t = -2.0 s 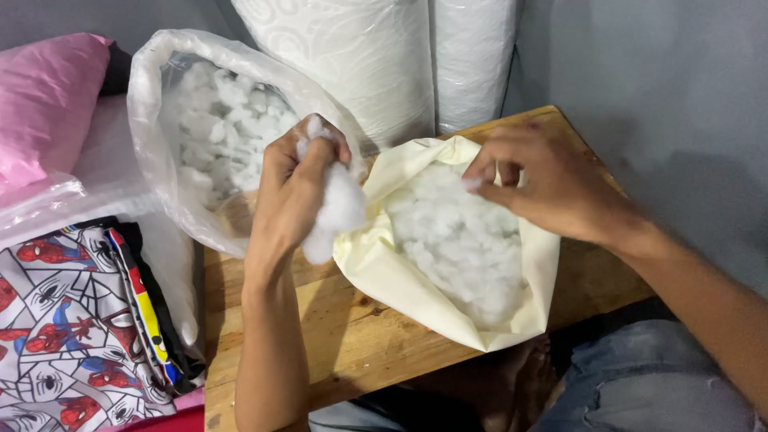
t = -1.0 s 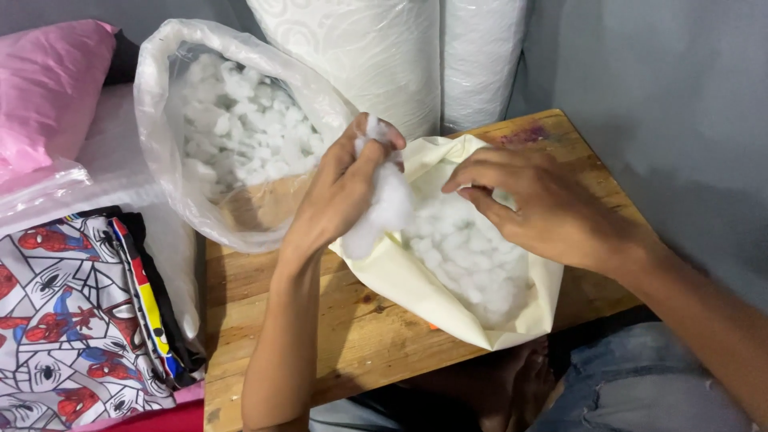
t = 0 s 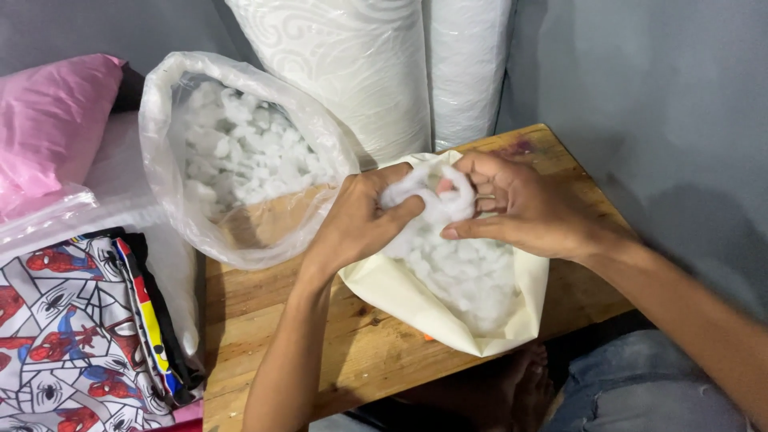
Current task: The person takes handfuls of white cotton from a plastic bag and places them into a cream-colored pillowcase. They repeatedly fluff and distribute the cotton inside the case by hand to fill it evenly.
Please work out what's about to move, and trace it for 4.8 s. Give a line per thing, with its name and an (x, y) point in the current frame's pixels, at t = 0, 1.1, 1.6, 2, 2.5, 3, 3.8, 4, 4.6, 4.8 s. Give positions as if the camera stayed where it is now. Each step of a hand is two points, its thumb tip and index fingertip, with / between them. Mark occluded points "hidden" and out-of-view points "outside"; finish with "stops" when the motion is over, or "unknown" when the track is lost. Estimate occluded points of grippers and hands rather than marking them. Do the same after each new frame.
handful of white cotton: (426, 199) (386, 186) (318, 156) (349, 168) (360, 171) (403, 183) (414, 199) (414, 200) (414, 192) (412, 199)
left hand: (419, 198)/(426, 181) (421, 184)/(416, 182) (337, 115)/(334, 125) (373, 136)/(367, 137) (385, 143)/(382, 149) (421, 162)/(430, 146) (438, 203)/(424, 210) (428, 204)/(431, 209) (422, 191)/(422, 194) (400, 207)/(426, 188)
right hand: (445, 238)/(441, 198) (458, 193)/(450, 192) (469, 220)/(463, 221) (432, 248)/(432, 252) (431, 262)/(439, 264) (430, 208)/(436, 146) (454, 193)/(450, 176) (439, 220)/(435, 162) (432, 197)/(457, 165) (455, 192)/(445, 184)

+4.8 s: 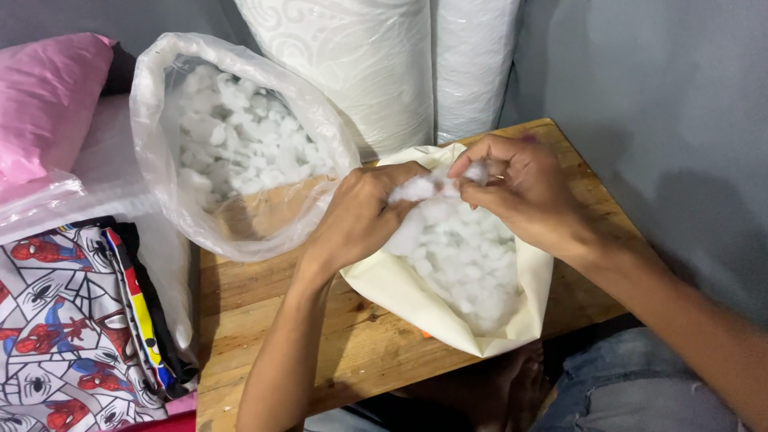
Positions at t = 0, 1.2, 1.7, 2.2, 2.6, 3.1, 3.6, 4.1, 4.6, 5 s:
handful of white cotton: (416, 194) (364, 194) (391, 200) (399, 198) (399, 195) (321, 203) (350, 199) (355, 190) (403, 183) (404, 169)
left hand: (404, 202)/(431, 184) (397, 176)/(398, 194) (423, 190)/(428, 204) (421, 215)/(416, 187) (425, 207)/(413, 190) (363, 213)/(352, 184) (389, 203)/(376, 184) (392, 190)/(379, 178) (436, 181)/(426, 157) (420, 189)/(415, 170)
right hand: (461, 188)/(452, 179) (472, 240)/(471, 255) (446, 222)/(449, 159) (452, 197)/(461, 193) (436, 211)/(437, 199) (462, 180)/(466, 172) (440, 263)/(407, 270) (443, 270)/(425, 282) (429, 215)/(442, 159) (449, 194)/(449, 180)

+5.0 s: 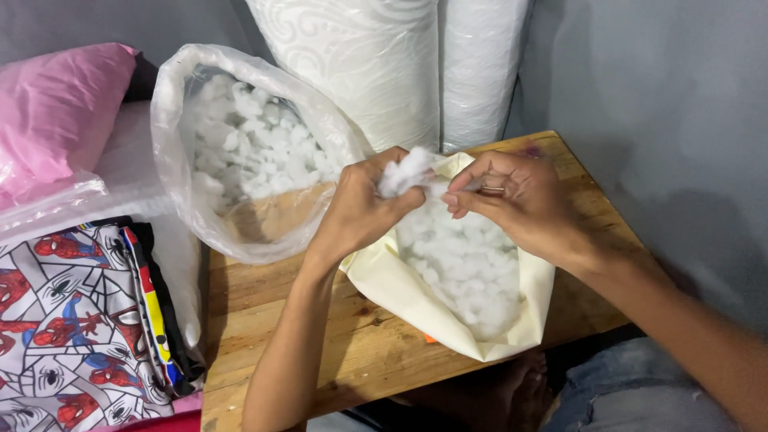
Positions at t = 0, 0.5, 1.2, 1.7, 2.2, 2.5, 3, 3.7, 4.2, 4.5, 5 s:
handful of white cotton: (408, 178) (328, 157) (355, 166) (355, 167) (370, 171) (388, 169) (424, 181) (418, 184) (417, 181) (427, 179) (416, 174)
left hand: (423, 198)/(419, 179) (349, 167)/(351, 158) (379, 182)/(379, 172) (379, 181)/(381, 172) (393, 189)/(391, 180) (415, 178)/(409, 170) (459, 221)/(434, 172) (434, 208)/(421, 179) (436, 194)/(433, 180) (466, 202)/(456, 166) (439, 175)/(436, 164)
right hand: (450, 202)/(451, 189) (457, 218)/(458, 219) (447, 266)/(424, 242) (418, 253)/(417, 255) (436, 275)/(430, 265) (440, 244)/(430, 225) (459, 210)/(471, 196) (439, 217)/(440, 174) (444, 207)/(460, 188) (451, 204)/(458, 177) (460, 188)/(465, 178)

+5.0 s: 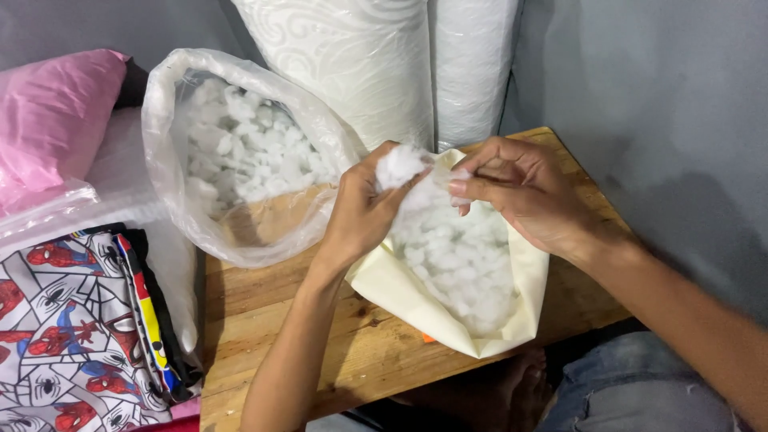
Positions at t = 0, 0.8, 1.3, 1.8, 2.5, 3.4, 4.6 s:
handful of white cotton: (409, 174) (374, 169) (403, 180) (408, 179) (315, 156) (391, 177) (339, 183)
left hand: (432, 174)/(430, 163) (395, 152)/(393, 158) (413, 155)/(401, 167) (403, 175)/(410, 157) (352, 128)/(336, 136) (417, 159)/(407, 169) (386, 202)/(379, 172)
right hand: (454, 188)/(459, 177) (454, 200)/(443, 192) (433, 207)/(447, 201) (430, 212)/(440, 201) (486, 151)/(505, 135) (456, 211)/(449, 206) (470, 236)/(451, 218)

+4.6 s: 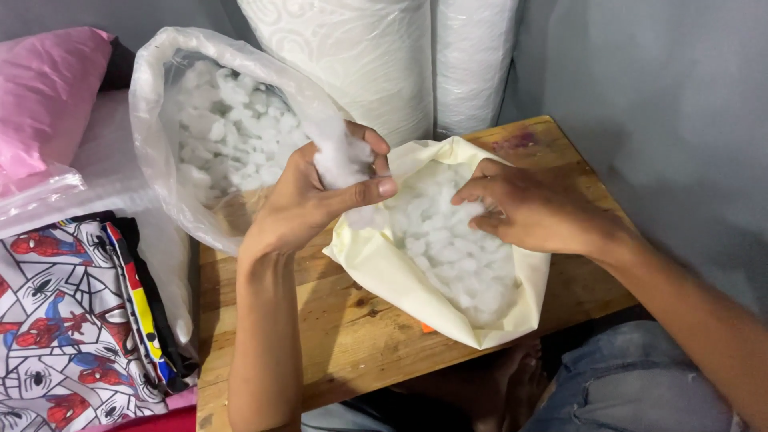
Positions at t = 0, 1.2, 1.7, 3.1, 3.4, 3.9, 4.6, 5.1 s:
handful of white cotton: (344, 166) (414, 159) (413, 149) (353, 125) (385, 142) (408, 158) stops
left hand: (393, 187)/(387, 155) (449, 171)/(445, 168) (456, 174)/(446, 160) (394, 134)/(377, 106) (423, 161)/(425, 139) (445, 175)/(444, 162) stops
right hand: (475, 224)/(455, 205) (443, 194)/(447, 152) (443, 178)/(448, 167) (459, 224)/(452, 221) (468, 162)/(461, 152) (472, 164)/(471, 158) stops

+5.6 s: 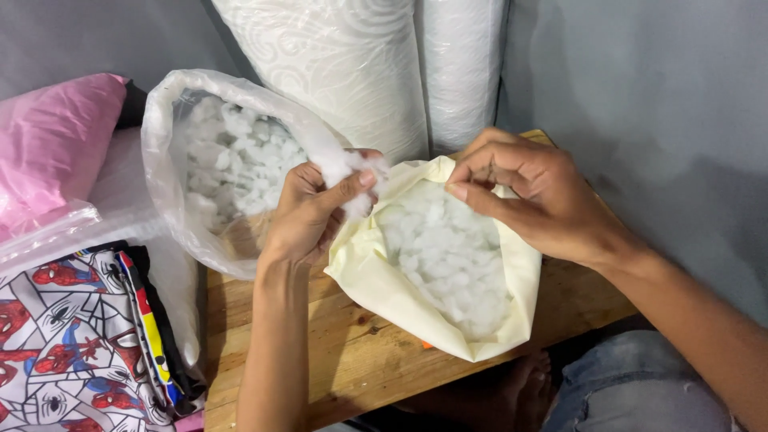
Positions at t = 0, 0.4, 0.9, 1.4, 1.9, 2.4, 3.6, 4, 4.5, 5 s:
handful of white cotton: (350, 174) (355, 183) (398, 188) (400, 184) (398, 207) (401, 211) (364, 177) (336, 172) (390, 220) hidden
left hand: (369, 177)/(377, 161) (373, 182)/(384, 171) (428, 213)/(423, 204) (397, 168)/(398, 188) (429, 210)/(433, 203) (432, 263)/(435, 183) (388, 163)/(381, 173) (370, 161)/(361, 178) (409, 236)/(408, 221) (419, 239)/(416, 226)
right hand: (456, 194)/(448, 189) (451, 420)/(451, 419) (437, 254)/(451, 180) (453, 211)/(454, 195) (453, 211)/(442, 200) (452, 187)/(449, 186) (454, 229)/(451, 226) (452, 229)/(449, 224) (488, 244)/(488, 245) (464, 232)/(458, 228)

